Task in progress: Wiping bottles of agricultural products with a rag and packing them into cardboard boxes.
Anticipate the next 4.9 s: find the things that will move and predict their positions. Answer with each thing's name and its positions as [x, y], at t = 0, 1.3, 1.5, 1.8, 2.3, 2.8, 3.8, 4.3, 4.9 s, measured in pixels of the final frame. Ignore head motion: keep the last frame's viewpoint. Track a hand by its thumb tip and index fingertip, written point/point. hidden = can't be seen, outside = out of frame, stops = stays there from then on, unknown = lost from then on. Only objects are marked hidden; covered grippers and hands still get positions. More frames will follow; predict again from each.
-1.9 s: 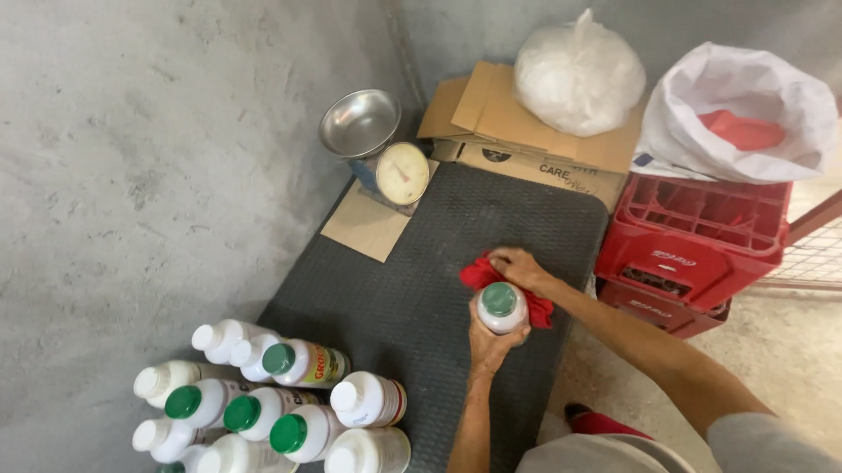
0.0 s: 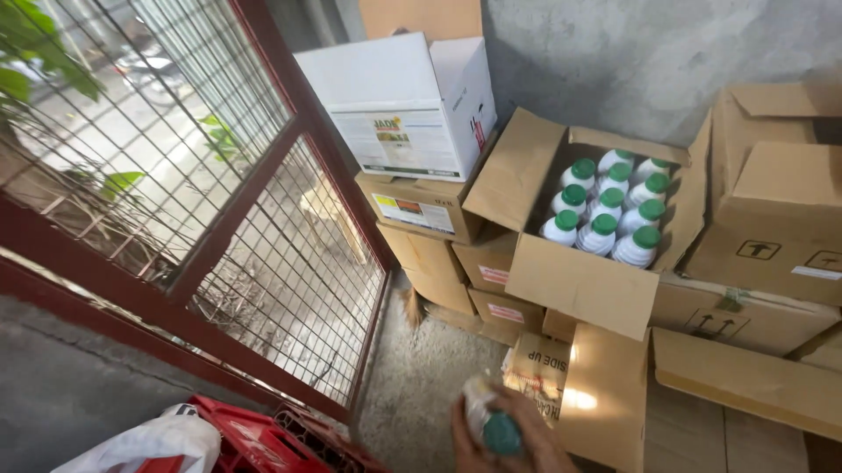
white bottle with dark green cap and pale label: [489, 418] [597, 170] [605, 151] [606, 137] [611, 131] [602, 157] hidden hidden hidden
cardboard box full of green-capped bottles: [605, 217] [605, 217] [605, 217] [620, 214] [622, 202] [624, 203] [620, 212] [619, 208] [622, 218]
left hand: [478, 425]/[484, 404] [561, 183]/[562, 187] [577, 157]/[579, 168] [599, 131]/[602, 140] [607, 118]/[604, 126] [603, 131]/[600, 137] [502, 235]/[505, 246] [593, 206]/[599, 185] [593, 210]/[598, 186]
right hand: [486, 443]/[487, 409] [586, 193]/[626, 171] [597, 168]/[636, 147] [602, 152]/[637, 134] [604, 133]/[630, 118] [602, 157]/[618, 147] [622, 171]/[625, 149] [627, 191]/[626, 176] [677, 311]/[670, 315]

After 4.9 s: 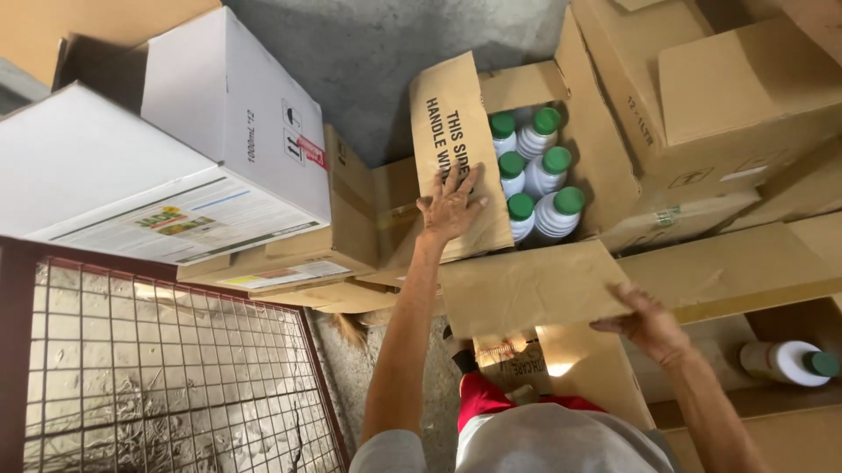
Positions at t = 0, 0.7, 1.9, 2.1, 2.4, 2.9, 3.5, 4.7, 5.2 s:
cardboard box full of green-capped bottles: [516, 184] [509, 167] [509, 163] [504, 165] [503, 157] [511, 164] [500, 170] [505, 150] [496, 176]
left hand: [487, 202]/[477, 166] [449, 178]/[462, 173] [441, 216]/[442, 187] [436, 206]/[438, 177] [473, 193]/[463, 169] [492, 189]/[495, 157] [494, 191]/[490, 160] [505, 177]/[496, 144] [531, 244]/[515, 203]
right hand: [626, 283]/[613, 277] [523, 217]/[540, 185] [476, 186]/[494, 178] [482, 181]/[478, 163] [480, 179]/[478, 146] [566, 192]/[572, 175] [577, 187]/[575, 182] [517, 148]/[536, 117] [539, 220]/[550, 186]

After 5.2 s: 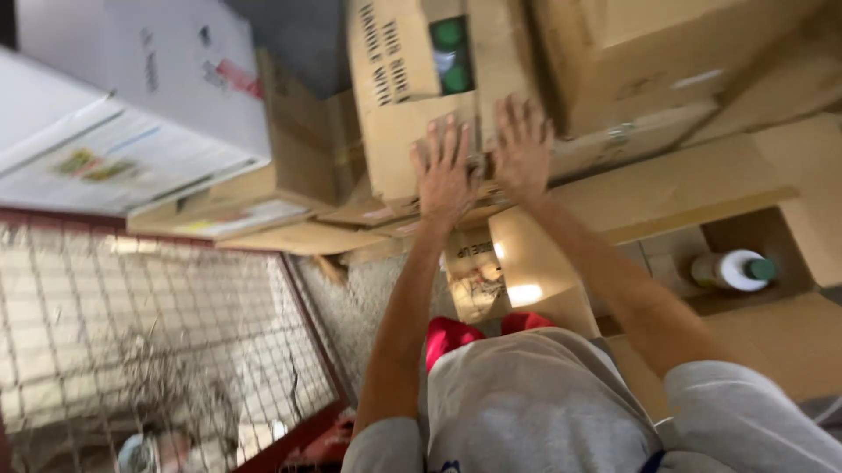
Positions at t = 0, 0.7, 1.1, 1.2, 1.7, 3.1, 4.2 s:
cardboard box full of green-capped bottles: [447, 92] [476, 119] [510, 99] [495, 138] stops
large, mostly empty cardboard box: [678, 269] [678, 269] [678, 269] [678, 269] [671, 253] [693, 280] [722, 270]
white bottle with green cap and yellow-green label: [732, 271] [732, 271] [732, 271] [732, 271] [732, 271] [732, 271] [711, 273]
left hand: [482, 163]/[464, 120] [525, 310]/[507, 293] [553, 375]/[543, 372] [560, 372]/[552, 372] [594, 348]/[592, 345] [640, 390]/[623, 377] [722, 320]/[656, 274]
right hand: [489, 137]/[500, 99] [540, 180]/[526, 123] [582, 190]/[586, 150] [623, 235]/[621, 218] [671, 215]/[675, 189] [700, 312]/[704, 280] [744, 254]/[726, 236]

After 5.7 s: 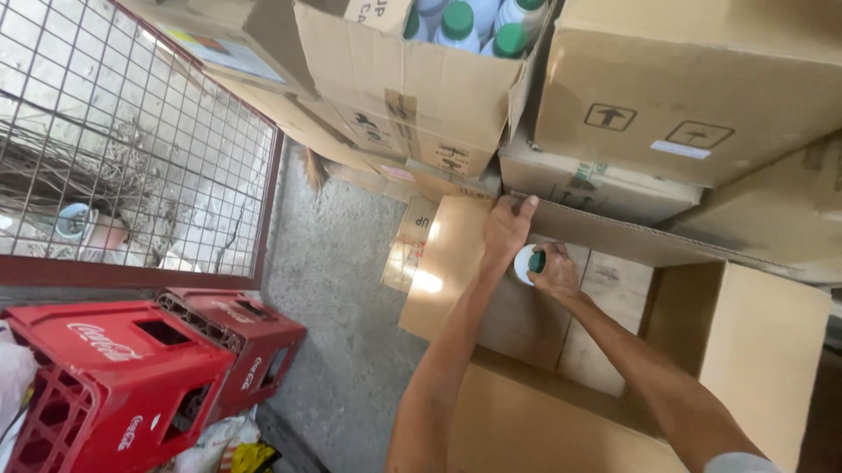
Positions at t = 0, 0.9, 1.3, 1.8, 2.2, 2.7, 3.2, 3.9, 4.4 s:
large, mostly empty cardboard box: [592, 328] [577, 335] [585, 331] [568, 335] [570, 330] [587, 333] [577, 320] [580, 315] [562, 315]
white bottle with green cap and yellow-green label: [531, 264] [514, 243] stops
left hand: [533, 199]/[520, 203] [459, 356]/[451, 351] [455, 361]/[449, 362] [437, 362]/[427, 349] [437, 351]/[417, 330] [455, 308]/[448, 299] [474, 307]/[467, 296] [481, 316]/[460, 286] [438, 386]/[413, 369]
right hand: [529, 276]/[537, 250] [601, 251]/[581, 250] [625, 219]/[601, 223] [634, 242]/[614, 236] [615, 259]/[604, 250] [711, 280]/[687, 274] [698, 266]/[680, 267] [720, 260]/[686, 268] [683, 330]/[667, 319]

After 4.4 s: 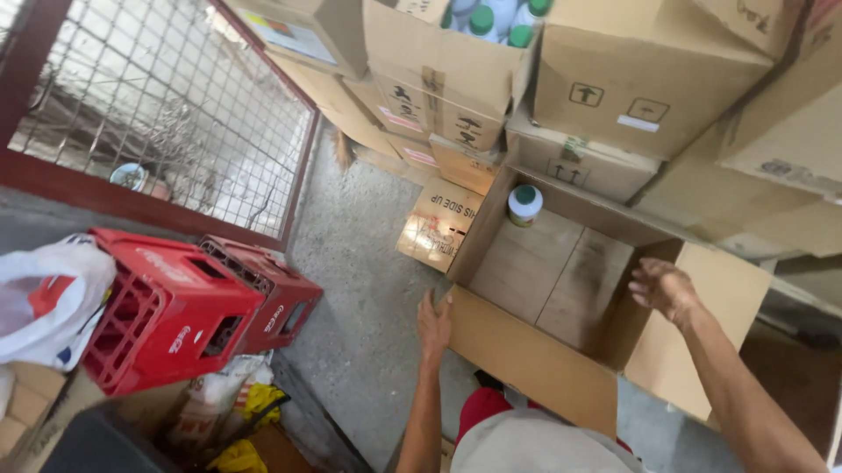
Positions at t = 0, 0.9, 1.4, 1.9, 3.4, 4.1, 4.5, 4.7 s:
white bottle with white cap and green-yellow picture label: hidden outside outside outside outside [340, 430] [484, 352] [527, 320]
left hand: [450, 297]/[430, 287] [425, 410]/[409, 401] outside outside outside [318, 421]/[334, 400] [461, 336]/[449, 319] [506, 312]/[495, 294]
right hand: [651, 261]/[640, 256] [568, 240]/[579, 230] outside outside outside outside/[344, 418] [491, 386]/[505, 338] [533, 335]/[547, 308]

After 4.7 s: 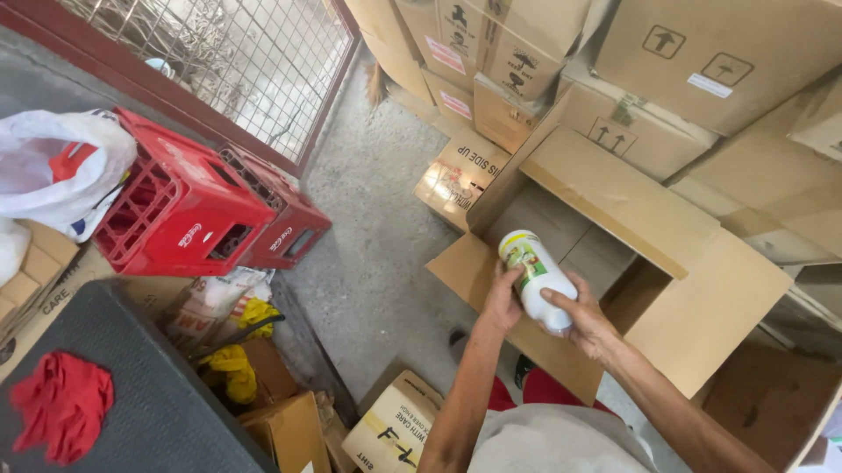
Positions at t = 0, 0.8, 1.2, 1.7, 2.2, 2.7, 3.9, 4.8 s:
large, mostly empty cardboard box: [585, 256] [605, 234] [601, 238] [602, 235] [588, 239] [588, 239] hidden hidden
white bottle with white cap and green-yellow picture label: [538, 280] [584, 209] [593, 186] [602, 178] hidden hidden hidden hidden
left hand: [520, 268]/[511, 251] [588, 128]/[589, 141] [595, 126]/[589, 144] [602, 134]/[599, 147] [575, 186]/[565, 183] [476, 258]/[449, 218] [258, 454]/[195, 460] outside
right hand: [544, 293]/[561, 273] [586, 207]/[596, 208] [602, 176]/[610, 172] [612, 181]/[618, 178] [601, 205]/[604, 202] [479, 258]/[459, 215] [277, 435]/[223, 443] [109, 421]/[68, 424]

